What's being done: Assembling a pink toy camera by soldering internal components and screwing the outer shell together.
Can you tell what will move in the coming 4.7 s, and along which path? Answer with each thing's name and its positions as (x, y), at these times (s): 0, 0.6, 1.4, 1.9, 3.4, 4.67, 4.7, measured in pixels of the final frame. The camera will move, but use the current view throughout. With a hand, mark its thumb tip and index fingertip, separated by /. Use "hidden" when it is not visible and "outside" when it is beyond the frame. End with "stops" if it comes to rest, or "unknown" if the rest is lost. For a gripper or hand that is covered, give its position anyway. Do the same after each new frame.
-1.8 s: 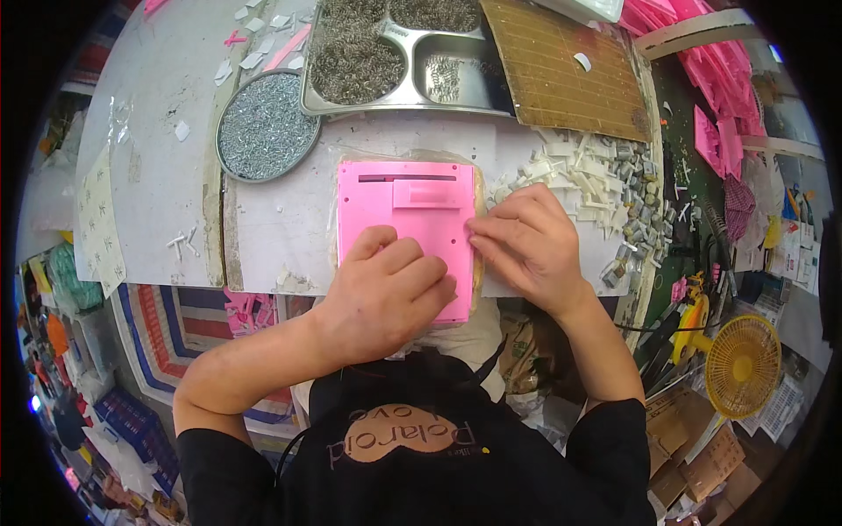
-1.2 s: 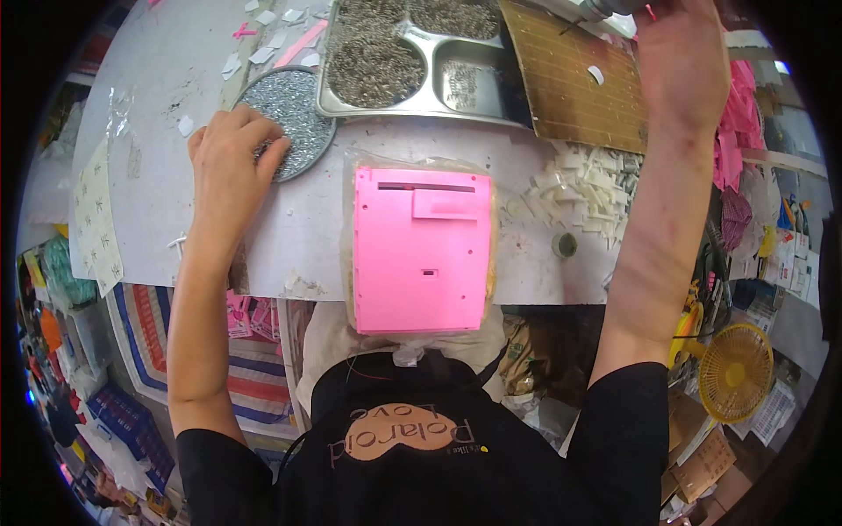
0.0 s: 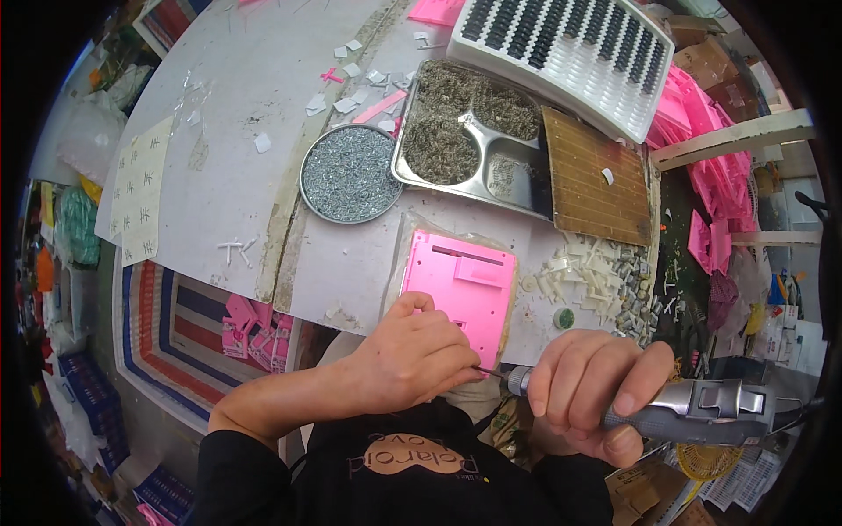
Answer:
closed pink toy shell: (457, 297) (457, 297) (455, 307) (454, 299) (448, 290) (418, 299) (418, 299)
gray electric screwdriver: (664, 405) (645, 366) (568, 464) (569, 429) (591, 318) (520, 255) (527, 250)
left hand: (467, 375)/(473, 361) (359, 178)/(352, 168) (448, 343)/(434, 343) (451, 345)/(443, 341) (433, 326)/(437, 313) (387, 265)/(384, 255) (391, 271)/(389, 261)
right hand: (610, 450)/(627, 401) (613, 401)/(627, 341) (493, 439)/(516, 422) (490, 409)/(511, 391) (530, 384)/(521, 324) (410, 255)/(442, 243) (405, 252)/(441, 238)

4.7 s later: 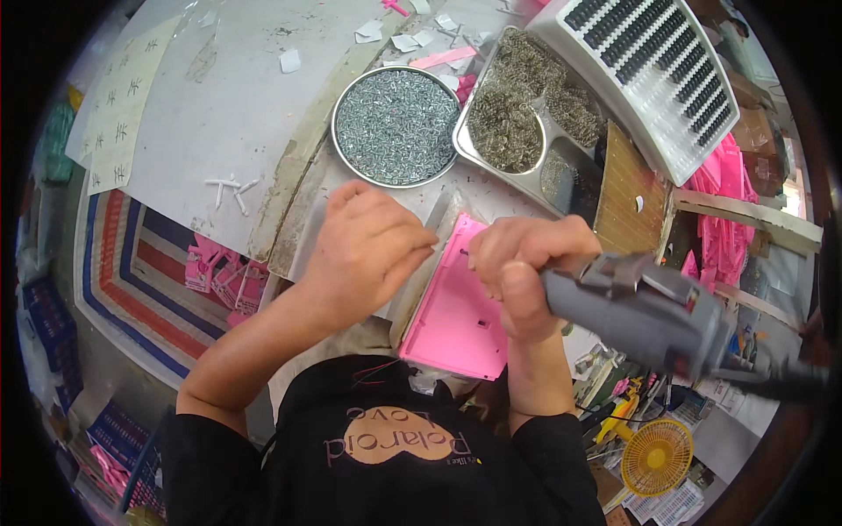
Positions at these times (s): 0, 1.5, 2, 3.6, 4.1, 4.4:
closed pink toy shell: (463, 302) (463, 302) (463, 302) (492, 306) (392, 265) (216, 306)
gray electric screwdriver: (625, 309) (538, 435) (582, 477) (652, 428) (682, 448) (692, 379)
left hand: (420, 252)/(423, 242) (419, 293)/(403, 285) (412, 342)/(419, 332) (452, 332)/(487, 316) (297, 255)/(281, 223) (208, 314)/(205, 329)
right hand: (496, 270)/(523, 254) (417, 386)/(437, 370) (509, 482)/(517, 430) (577, 406)/(590, 372) (672, 457)/(683, 422) (675, 375)/(669, 337)

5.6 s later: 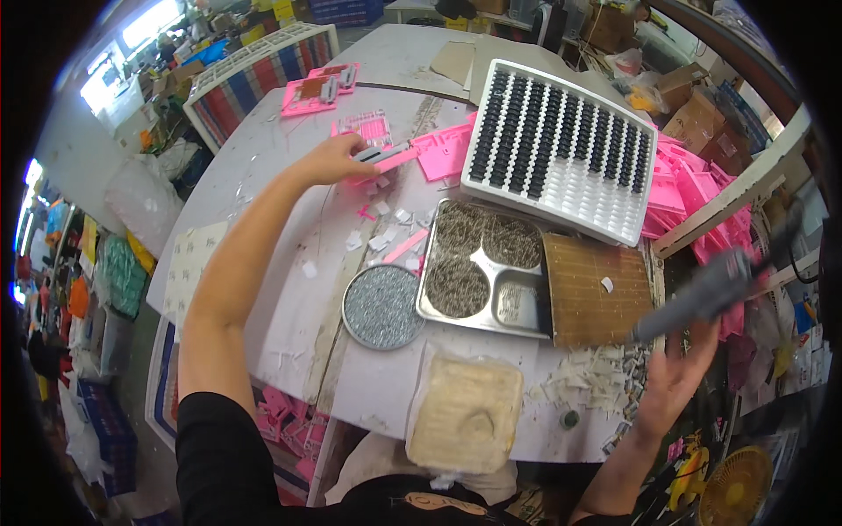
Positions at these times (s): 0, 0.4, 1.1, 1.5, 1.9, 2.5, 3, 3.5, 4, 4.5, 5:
open pink toy housing with circuit board: (383, 158) (317, 273) (480, 428) (472, 414) (471, 414) (467, 415) stops
decorated pink toy front panel: (362, 128) (330, 261) (325, 231) stops
left hand: (372, 172)/(363, 156) (274, 188)/(310, 192) (434, 473)/(443, 465) (428, 466)/(442, 453) (472, 475)/(496, 457) (419, 470)/(427, 463) (411, 477)/(410, 468) (411, 467)/(413, 458) (408, 468)/(411, 459) (410, 466)/(414, 456) (404, 464)/(413, 455)
right hand: (660, 352)/(707, 317) (470, 411)/(489, 364) (510, 406)/(505, 421) (503, 407)/(529, 417) (476, 522)/(491, 508) (456, 473)/(451, 451) (422, 465)/(431, 453) (650, 261)/(649, 256) (606, 166)/(609, 161) (488, 453)/(489, 443) (504, 443)/(508, 436)

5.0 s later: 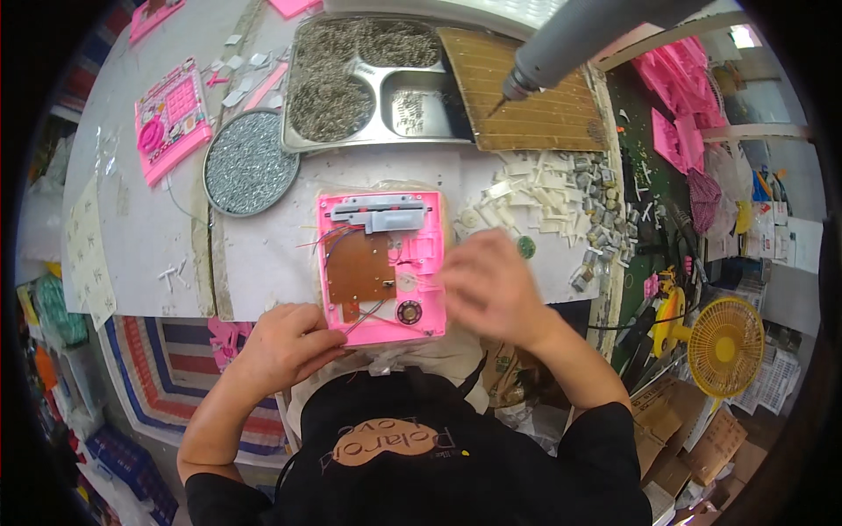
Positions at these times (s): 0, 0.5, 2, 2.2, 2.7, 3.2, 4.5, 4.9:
white plastic plunger piece: hidden hidden (496, 348) (524, 326) (462, 292) (420, 283) hidden (425, 283)
left hand: (335, 353)/(339, 339) (414, 119)/(404, 116) (434, 349)/(441, 332) (407, 307)/(413, 290) (377, 278)/(373, 270) (378, 271)/(375, 267) (524, 262)/(526, 246) (556, 210)/(560, 203)
right hand: (445, 294)/(447, 283) (494, 219)/(502, 213) (476, 364)/(477, 329) (529, 341)/(506, 316) (463, 309)/(459, 282) (435, 294)/(428, 275) (540, 269)/(565, 242) (553, 272)/(557, 240)

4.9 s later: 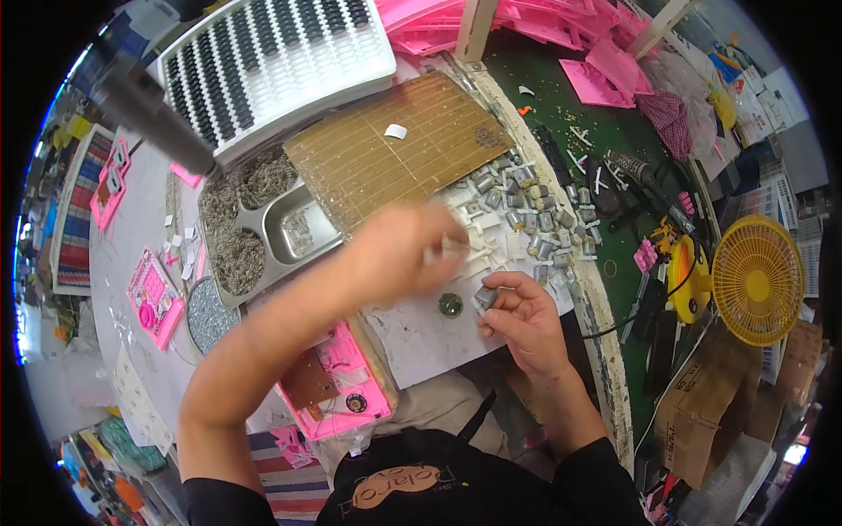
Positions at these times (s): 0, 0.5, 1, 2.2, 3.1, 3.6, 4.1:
small silver motor: (487, 299) (499, 315) (510, 329) (463, 294) (369, 388) (373, 398) (361, 408)
left hand: (452, 257)/(457, 246) (468, 132)/(467, 126) (464, 114)/(464, 111) (423, 227)/(421, 217) (366, 405)/(348, 383) (365, 411)/(349, 401) (359, 411)/(345, 405)
right hand: (483, 317)/(479, 280) (498, 337)/(493, 297) (511, 352)/(509, 312) (475, 309)/(459, 287) (382, 401)/(364, 366) (387, 405)/(361, 377) (385, 411)/(356, 407)

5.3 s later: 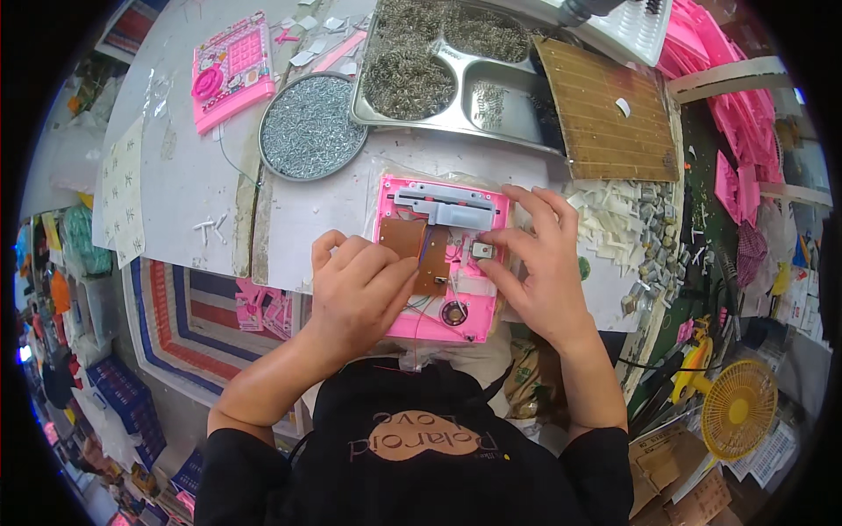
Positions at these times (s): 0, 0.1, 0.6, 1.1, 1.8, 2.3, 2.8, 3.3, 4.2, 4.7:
left hand: (405, 273)/(409, 262) (410, 277)/(412, 267) (392, 283)/(397, 269) (369, 274)/(383, 260) (376, 255)/(374, 251) (425, 280)/(435, 251) (466, 248)/(468, 240) (462, 263)/(466, 256) stops
right hand: (490, 264)/(495, 241) (498, 258)/(502, 237) (432, 239)/(417, 229) (419, 234)/(405, 221) (426, 247)/(425, 229) (477, 248)/(482, 237) (484, 256)/(498, 248) (710, 334)/(709, 324) (554, 347)/(562, 325) (544, 347)/(557, 324)

